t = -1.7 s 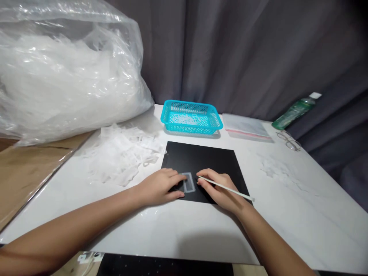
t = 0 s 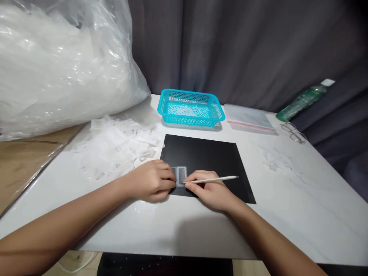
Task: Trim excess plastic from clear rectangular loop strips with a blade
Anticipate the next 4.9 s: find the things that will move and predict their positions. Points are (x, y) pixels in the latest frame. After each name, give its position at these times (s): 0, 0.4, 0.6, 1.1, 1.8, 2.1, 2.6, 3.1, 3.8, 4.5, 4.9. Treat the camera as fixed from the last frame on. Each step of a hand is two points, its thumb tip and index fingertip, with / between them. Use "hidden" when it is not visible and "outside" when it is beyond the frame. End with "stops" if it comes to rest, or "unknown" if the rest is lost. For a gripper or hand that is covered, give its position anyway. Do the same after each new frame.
white-handled craft blade: (211, 180) (207, 181) (206, 182) (208, 191) (262, 163) (287, 162) (350, 195) (221, 192) (225, 201) (292, 160) (236, 209)
clear rectangular plastic loop: (181, 176) (181, 176) (181, 176) (181, 175) (191, 168) (179, 168) (184, 169) (189, 171) (187, 172) (195, 183) (195, 182)
left hand: (170, 188)/(177, 191) (172, 191)/(179, 191) (171, 192)/(178, 192) (167, 191)/(179, 191) (174, 180)/(169, 188) (169, 170)/(152, 178) (241, 180)/(257, 174) (189, 172)/(185, 179) (179, 178)/(181, 180) (186, 187)/(182, 187) (188, 184)/(185, 187)
right hand: (188, 184)/(184, 187) (185, 185)/(181, 188) (184, 185)/(180, 188) (185, 190)/(180, 193) (233, 149)/(228, 148) (256, 143)/(250, 144) (303, 151)/(299, 149) (200, 176)/(192, 174) (200, 174)/(193, 170) (256, 148)/(252, 148) (202, 177)/(217, 181)

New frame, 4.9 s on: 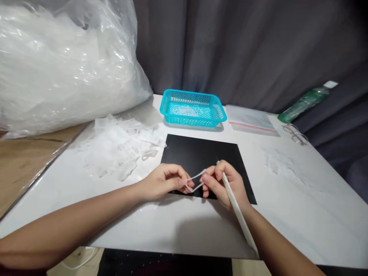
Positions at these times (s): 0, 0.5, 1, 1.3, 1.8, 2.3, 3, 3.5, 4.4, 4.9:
white-handled craft blade: (237, 209) (238, 216) (235, 215) (237, 215) (225, 203) (231, 209) (235, 209) (216, 122) (230, 182) (218, 190)
clear rectangular plastic loop: (197, 182) (201, 184) (201, 182) (200, 182) (198, 174) (201, 179) (202, 180) (208, 100) hidden hidden
clear rectangular plastic loop: hidden hidden hidden hidden hidden hidden hidden hidden (172, 140) (190, 177)
left hand: (190, 183)/(187, 186) (191, 188)/(189, 190) (191, 184)/(189, 187) (191, 182)/(188, 186) (187, 179)/(185, 180) (189, 186)/(185, 177) (186, 176)/(188, 170) (147, 143)/(146, 139) (164, 136)/(159, 142) (184, 194)/(185, 184)
right hand: (203, 177)/(218, 181) (206, 185)/(225, 191) (203, 193)/(224, 189) (203, 198)/(224, 188) (207, 176)/(219, 184) (211, 180)/(226, 193) (213, 178)/(230, 192) (215, 110)/(221, 113) (207, 160)/(217, 166) (203, 168)/(210, 171)

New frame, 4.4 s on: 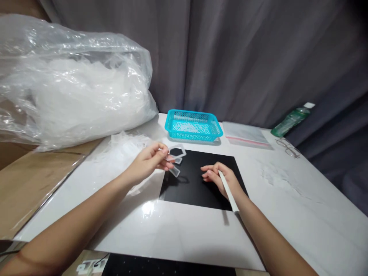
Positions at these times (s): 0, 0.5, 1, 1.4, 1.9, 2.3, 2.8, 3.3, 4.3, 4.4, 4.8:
white-handled craft blade: (228, 190) (217, 198) (221, 201) (219, 205) (225, 190) (221, 186) (228, 204) (221, 214) (310, 172) (311, 174) (236, 180)
clear rectangular plastic loop: (177, 153) (192, 186) (188, 188) (188, 188) (184, 200) (184, 195) (187, 190) (188, 183) (187, 182) (187, 180) (182, 178)
left hand: (171, 150)/(166, 154) (187, 203)/(187, 193) (181, 190)/(182, 193) (181, 191)/(181, 194) (187, 187)/(184, 192) (189, 184)/(184, 188) (190, 182)/(189, 181) (189, 184)/(189, 177) (183, 185)/(188, 177) (184, 184)/(188, 174) (187, 181)/(188, 172)
right hand: (207, 170)/(215, 176) (203, 178)/(210, 181) (195, 197)/(191, 195) (194, 202)/(194, 204) (198, 189)/(200, 187) (197, 187)/(197, 186) (193, 196)/(192, 195) (196, 191)/(190, 190) (286, 167)/(286, 168) (290, 171)/(291, 172) (211, 178)/(212, 178)

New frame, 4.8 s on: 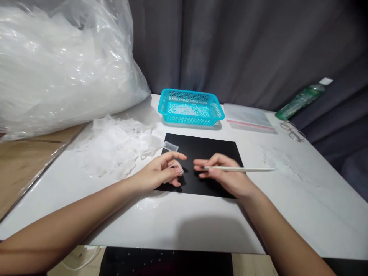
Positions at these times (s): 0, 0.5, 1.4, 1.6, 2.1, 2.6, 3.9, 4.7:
white-handled craft blade: (239, 169) (229, 173) (231, 182) (236, 193) (230, 200) (335, 163) hidden (226, 173)
clear rectangular plastic loop: (177, 167) (179, 172) (179, 172) (187, 168) (189, 165) (190, 176) (168, 186) (186, 184)
left hand: (184, 171)/(185, 161) (190, 174)/(184, 174) (187, 172)/(181, 168) (187, 172)/(181, 174) (185, 172)/(183, 179) (177, 180)/(172, 184) (169, 181)/(164, 188) (188, 185)/(185, 188)
right hand: (211, 166)/(211, 167) (198, 173)/(202, 177) (195, 175)/(197, 177) (198, 175)/(197, 176) (200, 174)/(196, 170) (279, 134)/(270, 136) unknown

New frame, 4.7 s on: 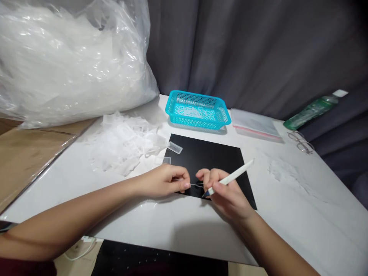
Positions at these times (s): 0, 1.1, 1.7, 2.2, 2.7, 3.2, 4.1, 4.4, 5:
white-handled craft blade: (230, 178) (281, 167) (234, 216) (239, 206) (219, 143) (236, 191) (205, 208) (205, 210) (236, 187)
clear rectangular plastic loop: (187, 186) (204, 184) (199, 175) (197, 177) hidden hidden hidden hidden hidden
clear rectangular plastic loop: (175, 148) (175, 148) (175, 148) (175, 148) (174, 149) (196, 170) (189, 182) (185, 178) (187, 183)
left hand: (190, 186)/(187, 189) (179, 192)/(198, 168) (193, 182)/(191, 172) (181, 164)/(183, 159) (170, 148)/(170, 152) (190, 170)/(188, 176) (183, 173)/(181, 176) (186, 167)/(187, 165) (190, 176)/(188, 177)
right hand: (213, 182)/(212, 190) (244, 161)/(241, 162) (202, 186)/(219, 189) (204, 175)/(219, 181) (203, 127)/(212, 137) (202, 168)/(215, 172) (187, 195)/(200, 193) (188, 194)/(203, 190) (212, 166)/(205, 168)

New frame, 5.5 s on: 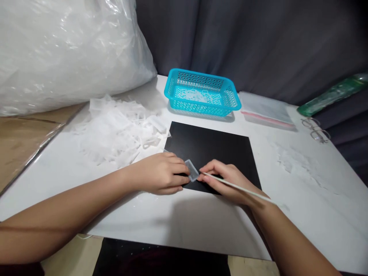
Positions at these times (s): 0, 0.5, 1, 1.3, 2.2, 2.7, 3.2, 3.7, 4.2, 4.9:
white-handled craft blade: (237, 187) (237, 196) (237, 203) (236, 204) (241, 199) (237, 184) (227, 178) (210, 204) (225, 193) (233, 181)
left hand: (182, 188)/(191, 185) (182, 186)/(193, 181) (183, 186)/(192, 180) (182, 185)/(191, 179) (183, 184)/(187, 178) (183, 178)/(190, 170) (181, 189)/(191, 185) (181, 165)/(177, 170) (182, 169)/(179, 170) (180, 180)/(190, 182)
right hand: (204, 177)/(201, 174) (203, 188)/(205, 192) (202, 188)/(202, 193) (202, 187)/(203, 194) (204, 186)/(204, 190) (201, 181)/(200, 182) (199, 182)/(196, 183) (192, 184)/(198, 188) (202, 170)/(212, 175) (202, 173)/(201, 173)

